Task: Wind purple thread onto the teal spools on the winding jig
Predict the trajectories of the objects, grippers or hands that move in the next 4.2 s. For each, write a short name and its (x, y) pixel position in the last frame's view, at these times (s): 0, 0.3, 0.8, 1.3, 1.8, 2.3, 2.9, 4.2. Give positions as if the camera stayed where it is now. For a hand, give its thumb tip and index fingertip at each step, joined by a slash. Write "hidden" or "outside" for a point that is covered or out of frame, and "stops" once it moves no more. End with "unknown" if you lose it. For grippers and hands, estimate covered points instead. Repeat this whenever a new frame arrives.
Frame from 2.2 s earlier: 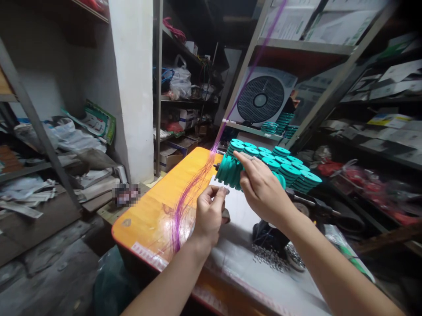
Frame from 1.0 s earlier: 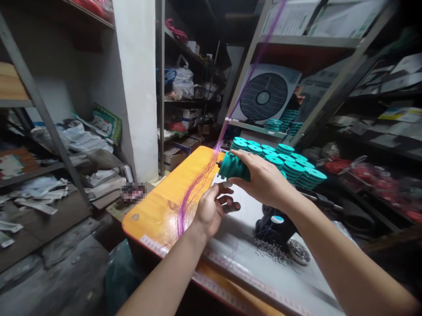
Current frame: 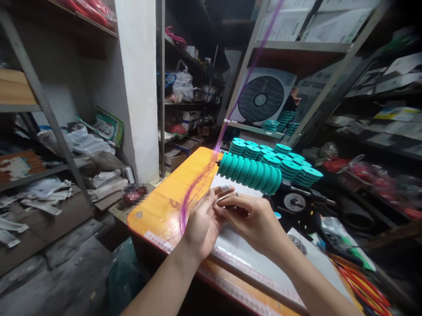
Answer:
purple thread strands: (216, 198) (225, 201) (228, 199) (231, 206) (230, 206) (223, 201) (220, 178) (209, 196)
left hand: (214, 189)/(229, 186) (203, 186)/(214, 180) (226, 196)/(228, 215) (229, 201)/(228, 214) (230, 205)/(229, 216) (224, 201)/(221, 212) (221, 177)/(222, 183) (215, 201)/(223, 199)
right hand: (223, 210)/(218, 209) (229, 205)/(227, 206) (233, 199)/(230, 199) (243, 202)/(236, 207) (239, 207)/(232, 207) (235, 206)/(222, 201) (233, 179)/(228, 151) (213, 192)/(206, 184)

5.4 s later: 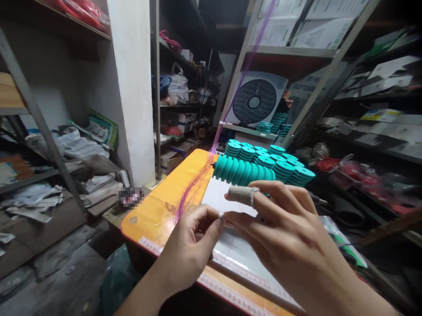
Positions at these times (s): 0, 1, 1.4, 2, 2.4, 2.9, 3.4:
row of teal spools on spindle: (245, 173) (245, 173) (245, 173) (249, 171) (254, 174) (252, 172) (247, 174)
purple thread strands: (222, 216) (215, 213) (214, 209) (210, 176) (207, 177) (212, 182) (233, 206)
left hand: (225, 220)/(229, 225) (218, 215)/(214, 228) (217, 212)/(212, 223) (212, 175)/(210, 181) (213, 177)/(209, 183) (215, 181)/(217, 185) (258, 233)/(256, 235)
right hand: (236, 219)/(230, 221) (228, 222)/(215, 212) (223, 218)/(215, 214) (225, 178)/(215, 155) (210, 173)/(211, 153) (210, 172)/(211, 146) (323, 204)/(315, 177)

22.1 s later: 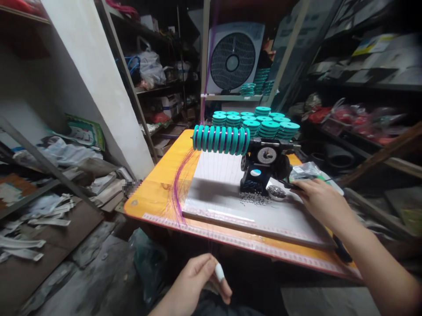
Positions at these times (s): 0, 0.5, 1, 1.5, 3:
row of teal spools on spindle: (221, 140) (219, 141) (219, 140) (219, 140) (214, 132)
black winder crank handle: (292, 185) (306, 183) (313, 156) (311, 170) (288, 135)
purple thread strands: (216, 233) (220, 194) (227, 148) (231, 161) (227, 134)
left hand: (216, 255)/(221, 277) (222, 207)/(224, 224) (232, 147)/(233, 161) (237, 170)/(242, 188) (242, 139)/(235, 157)
right hand: (294, 189)/(291, 183) (312, 188)/(308, 178) (319, 160)/(312, 153) (321, 176)/(314, 165) (235, 139)/(220, 134)

